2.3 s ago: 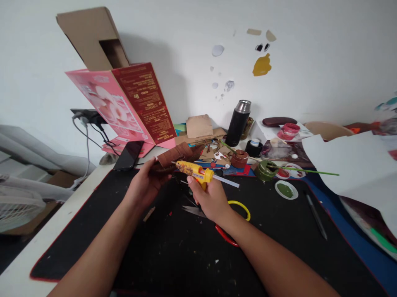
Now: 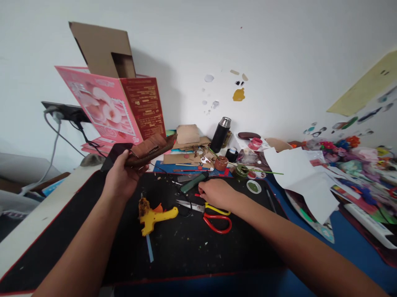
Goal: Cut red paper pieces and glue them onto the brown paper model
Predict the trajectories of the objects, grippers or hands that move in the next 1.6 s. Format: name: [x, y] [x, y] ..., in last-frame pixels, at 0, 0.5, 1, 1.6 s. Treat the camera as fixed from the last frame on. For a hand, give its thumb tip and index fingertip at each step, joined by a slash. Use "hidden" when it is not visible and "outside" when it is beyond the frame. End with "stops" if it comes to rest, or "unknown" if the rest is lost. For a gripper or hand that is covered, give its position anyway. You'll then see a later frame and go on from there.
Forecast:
brown paper boat model: [150, 149] [154, 151] [156, 152] [158, 154]
small red paper strip: [198, 196] [199, 196] [199, 198] [186, 186]
left hand: [130, 150]/[135, 152] [135, 150]/[140, 152] [136, 153]/[141, 153] [139, 154]/[144, 154]
right hand: [202, 195]/[202, 194] [203, 195]/[203, 195] [204, 196]/[203, 197] [190, 190]/[191, 190]

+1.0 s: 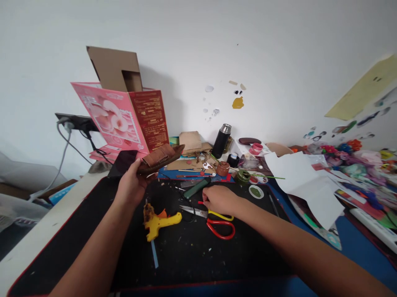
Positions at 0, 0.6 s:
small red paper strip: [202, 203] [189, 192]
right hand: [207, 202]/[206, 202] [193, 195]/[194, 196]

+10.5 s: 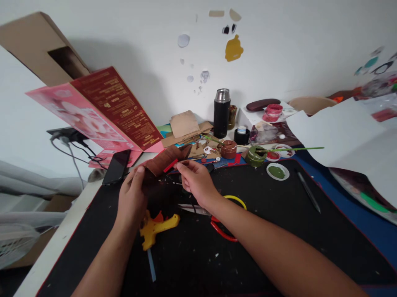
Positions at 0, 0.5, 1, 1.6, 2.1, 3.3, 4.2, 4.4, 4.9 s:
brown paper boat model: hidden [167, 162] [161, 162] stops
small red paper strip: [171, 166] [172, 168] [164, 162] [159, 165] [164, 165] [163, 169] stops
right hand: [175, 163]/[178, 168] [176, 161]/[180, 168] [176, 161]/[179, 168] [183, 152]/[184, 155] [179, 159]/[180, 165] [178, 164]/[179, 167] stops

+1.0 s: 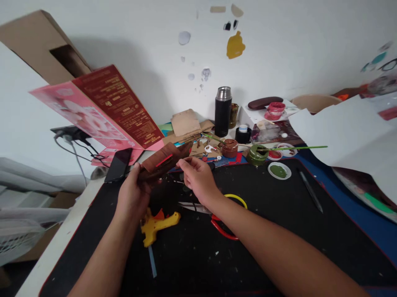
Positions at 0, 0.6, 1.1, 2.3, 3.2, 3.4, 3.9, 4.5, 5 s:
left hand: [141, 161]/[149, 162] [135, 159]/[146, 163] [132, 158]/[150, 160] [157, 167]/[155, 160] [157, 166]/[154, 160] [157, 167]/[155, 160] [154, 166]/[154, 159] [157, 168]/[151, 155] [146, 163]/[153, 158]
right hand: [177, 159]/[180, 166] [184, 151]/[184, 154] [180, 157]/[180, 163] [178, 162]/[179, 166] stops

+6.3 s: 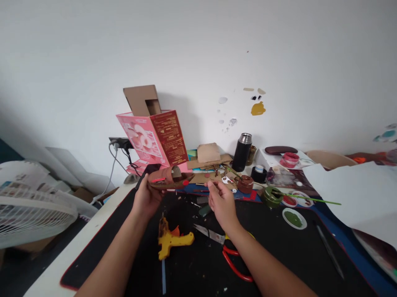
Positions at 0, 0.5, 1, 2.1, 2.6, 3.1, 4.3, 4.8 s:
brown paper boat model: [168, 178] [172, 201] [173, 220] [185, 234] [188, 236] [192, 223] [188, 216] [194, 218]
small red paper strip: [159, 180] [159, 197] [162, 214] [178, 227] [182, 228] [188, 216] [179, 208] [190, 213]
left hand: [153, 174]/[160, 172] [163, 173]/[175, 179] [175, 179]/[185, 186] [187, 188]/[194, 195] [189, 188]/[193, 196] [187, 195]/[193, 187] [186, 191]/[189, 192] [190, 194]/[193, 189]
right hand: [208, 180]/[206, 187] [194, 190]/[192, 194] [188, 199]/[183, 196] [186, 202]/[189, 208] [183, 208]/[184, 211] [191, 195]/[193, 202] [200, 186]/[196, 186] [196, 191]/[195, 195]

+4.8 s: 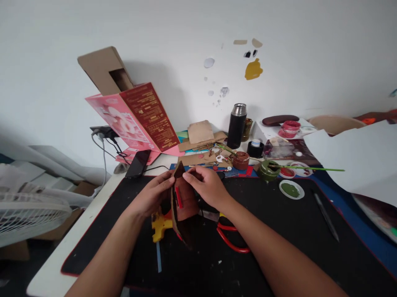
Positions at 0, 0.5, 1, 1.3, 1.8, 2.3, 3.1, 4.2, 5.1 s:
brown paper boat model: [184, 202] [184, 202] [185, 204] [185, 204] [184, 201] [173, 199] [175, 199] [160, 175] [174, 170]
small red paper strip: [179, 197] [183, 196] [185, 198] [186, 198] [182, 197] [162, 191] [164, 191] [155, 170] [167, 166]
left hand: [177, 178]/[183, 172] [178, 177]/[182, 171] [179, 175]/[181, 170] [179, 176]/[182, 171] [178, 175]/[181, 170] [169, 175]/[176, 174] [169, 174]/[177, 177] [151, 161]/[154, 161] [172, 157]/[175, 156]
right hand: [183, 174]/[184, 178] [183, 174]/[184, 178] [179, 178]/[181, 184] [180, 178]/[182, 184] [184, 172]/[183, 174] [186, 170]/[184, 174] [185, 172]/[184, 174] [188, 167]/[187, 173] [190, 168]/[188, 173]

